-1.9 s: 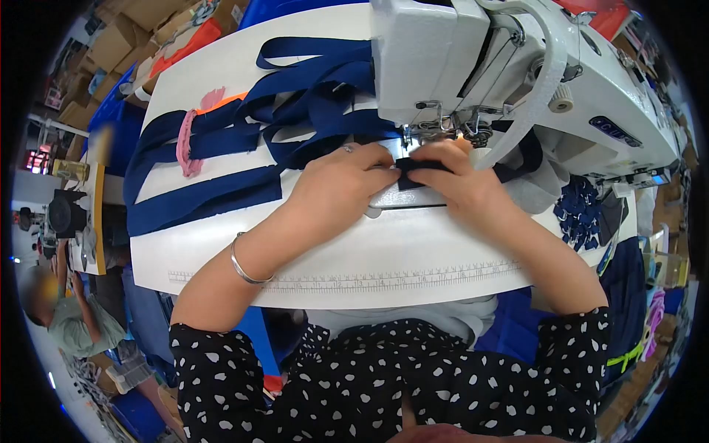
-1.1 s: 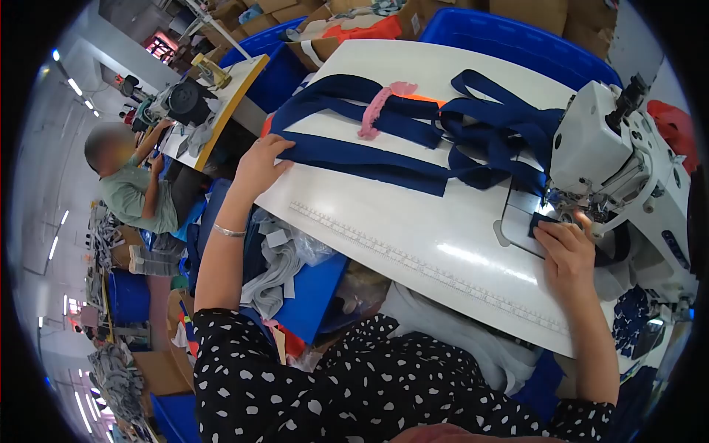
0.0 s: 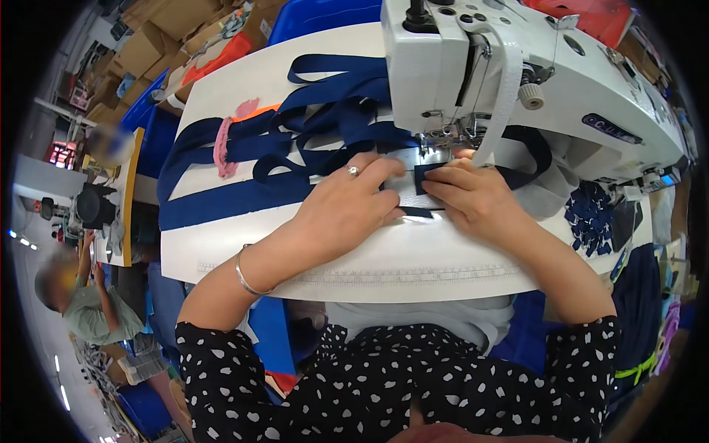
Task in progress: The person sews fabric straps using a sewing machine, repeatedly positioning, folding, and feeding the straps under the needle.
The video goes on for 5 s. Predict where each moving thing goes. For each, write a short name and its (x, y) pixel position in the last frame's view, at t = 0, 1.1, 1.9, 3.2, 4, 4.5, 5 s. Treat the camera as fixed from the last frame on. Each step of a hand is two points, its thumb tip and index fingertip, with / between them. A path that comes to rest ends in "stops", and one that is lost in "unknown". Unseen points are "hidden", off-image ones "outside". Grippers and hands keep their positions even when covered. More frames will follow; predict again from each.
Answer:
long blue strap: (277, 168) (283, 169) (291, 188) (309, 180) (305, 185) (306, 187) (312, 183)
left hand: (398, 219)/(391, 205) (404, 188)/(416, 179) (404, 190)/(416, 177) (406, 185)/(406, 173) (404, 191)/(415, 180) (400, 196)/(415, 183) (402, 187)/(419, 166)
right hand: (441, 198)/(428, 185) (432, 193)/(435, 182) (435, 198)/(437, 183) (432, 195)/(432, 179) (441, 196)/(431, 187) (444, 199)/(432, 187) (451, 183)/(439, 170)

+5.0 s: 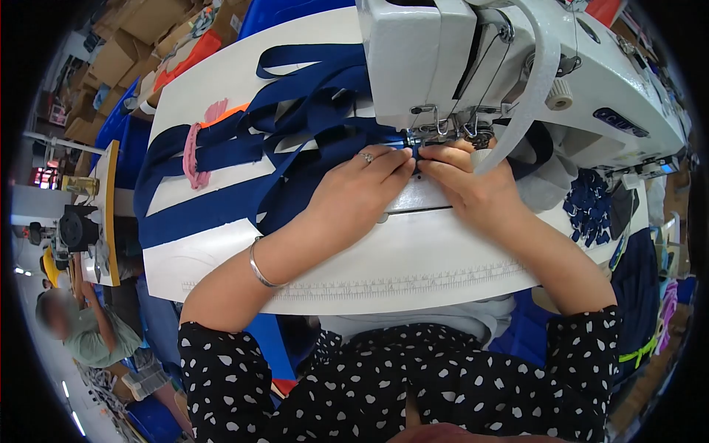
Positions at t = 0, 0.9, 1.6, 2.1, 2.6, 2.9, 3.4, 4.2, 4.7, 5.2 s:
dark navy fabric strip: (538, 157) (538, 155) (507, 165) (514, 166) (538, 155) stops
long blue strap: (288, 190) (288, 193) (304, 175) (297, 180) (287, 182) (288, 174) stops
small navy label: hidden hidden (582, 205) (558, 213) (417, 154) (414, 153) (409, 150) (415, 149) stops
left hand: (388, 187)/(406, 162) (390, 181)/(410, 162) (381, 180)/(413, 161) (391, 181)/(408, 161) (400, 167)/(404, 156) (398, 154)/(398, 147) (397, 151)/(397, 143) (401, 159)/(403, 151) stops
right hand: (442, 178)/(428, 166) (442, 176)/(428, 162) (565, 200)/(576, 197) (552, 221)/(561, 206) (430, 165)/(431, 154) (431, 168)/(431, 154) (425, 154)/(428, 149) (430, 165)/(427, 145) (423, 165)/(420, 143) (425, 158)/(428, 152)

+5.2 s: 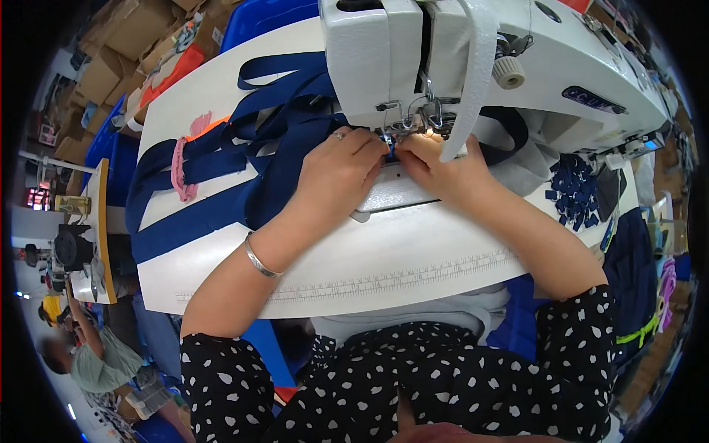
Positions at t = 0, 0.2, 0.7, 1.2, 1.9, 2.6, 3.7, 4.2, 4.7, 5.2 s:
left hand: (377, 160)/(381, 150) (374, 163)/(382, 152) (369, 172)/(382, 157) (373, 169)/(382, 158) (376, 173)/(382, 158) (372, 176)/(383, 160) (367, 176)/(381, 153) (369, 175)/(382, 155) (368, 172)/(381, 151) (360, 156)/(373, 141)
right hand: (403, 156)/(405, 149) (407, 156)/(410, 148) (411, 163)/(397, 151) (424, 160)/(416, 149) (422, 166)/(410, 160) (426, 165)/(405, 152) (421, 156)/(412, 142) (448, 111)/(442, 119) (416, 154)/(418, 147) (419, 147)/(416, 142)

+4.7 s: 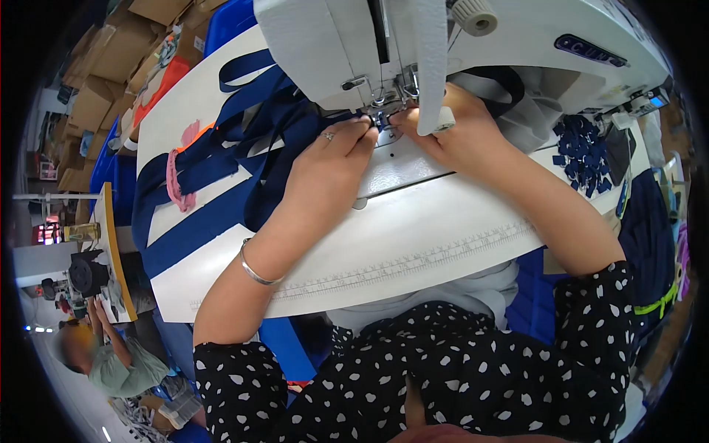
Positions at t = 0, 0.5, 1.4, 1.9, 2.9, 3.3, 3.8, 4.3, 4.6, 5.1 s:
dark navy fabric strip: (512, 97) (512, 98) (480, 86) (490, 90) (485, 103) stops
gray fabric strip: (530, 127) (523, 127) (485, 112) (499, 110) (519, 104) stops
long blue strap: (268, 186) (262, 166) (251, 131) (253, 136) (260, 139) stops
gray fabric strip: hidden hidden hidden hidden (397, 309) (395, 317) (415, 205) (508, 158) (503, 160) (484, 157)
left hand: (359, 156)/(369, 133) (349, 141)/(360, 123) (338, 121)/(329, 101) (343, 132)/(354, 114) (378, 332)/(387, 315) (378, 338)/(379, 331) (408, 341)/(417, 321) (445, 290)/(438, 269) (426, 209)/(414, 196) (375, 169)/(374, 152)
right hand: (408, 131)/(409, 124) (410, 123)/(406, 119) (395, 123)/(388, 110) (394, 127)/(390, 107) (419, 326)/(418, 318) (418, 334)/(421, 329) (459, 354)/(430, 263) (553, 182)/(558, 92) (555, 148)/(559, 123) (458, 219)/(454, 208)

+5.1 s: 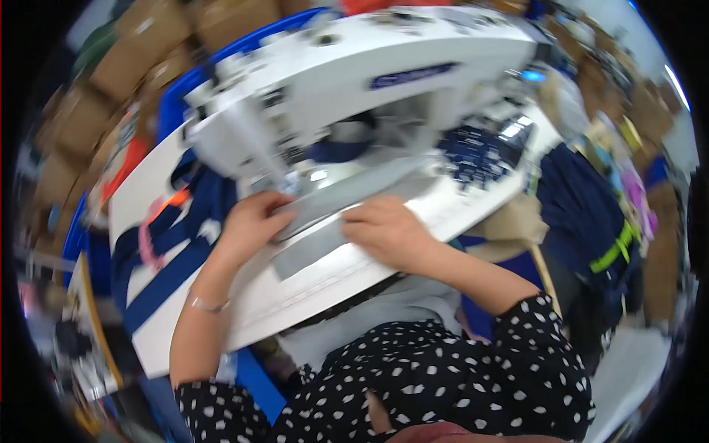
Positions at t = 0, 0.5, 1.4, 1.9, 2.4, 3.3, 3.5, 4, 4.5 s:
gray fabric strip: (371, 188) (380, 192) (366, 201) (315, 238) stops
dark navy fabric strip: hidden (567, 209) (502, 156) (397, 195) (409, 194) (401, 195) (403, 183) (396, 184) (381, 183)
left hand: (290, 218)/(290, 206) (282, 215)/(284, 202) (286, 215)/(287, 207) (283, 214)/(292, 201) (290, 215)/(291, 205) (291, 213)/(290, 201) (295, 202)/(292, 188) (282, 217)/(289, 210) (195, 270)/(192, 261)
right hand: (358, 240)/(352, 232) (568, 226)/(565, 213) (503, 157)/(507, 149) (307, 211)/(313, 202) (316, 207)/(320, 197) (309, 200)/(307, 190) (323, 195)/(305, 194) (318, 206)/(306, 204) (321, 212)/(302, 208)

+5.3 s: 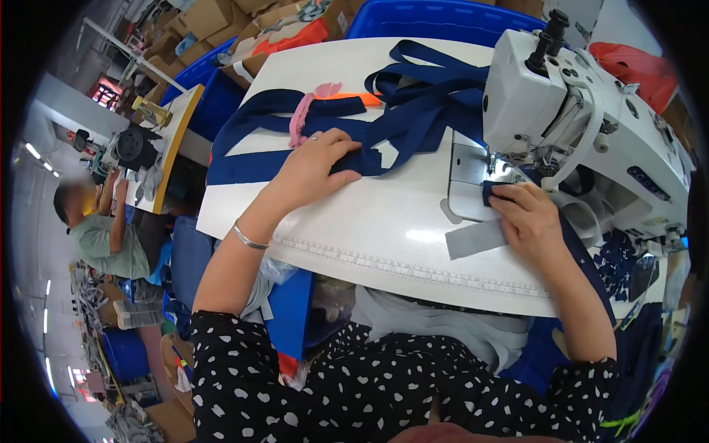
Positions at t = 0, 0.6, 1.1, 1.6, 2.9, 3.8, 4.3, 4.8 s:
long blue strap: (401, 127) (419, 118) (419, 127) stops
long blue strap: (249, 167) (249, 167) (272, 164) (269, 166) (389, 154) (418, 152) (388, 145) (392, 149)
left hand: (356, 175)/(354, 144) (405, 75)/(389, 75) (360, 177)/(362, 153) (340, 151)/(344, 144) (475, 202)/(487, 194) (486, 212)/(491, 192) (478, 195)/(480, 185) (471, 204)/(482, 198)
right hand: (506, 216)/(496, 201) (504, 216)/(495, 202) (504, 216)/(495, 203) (505, 214)/(496, 201) (491, 214)/(499, 198) (492, 210)/(503, 199) (496, 210)/(502, 201) (499, 214)/(496, 204)

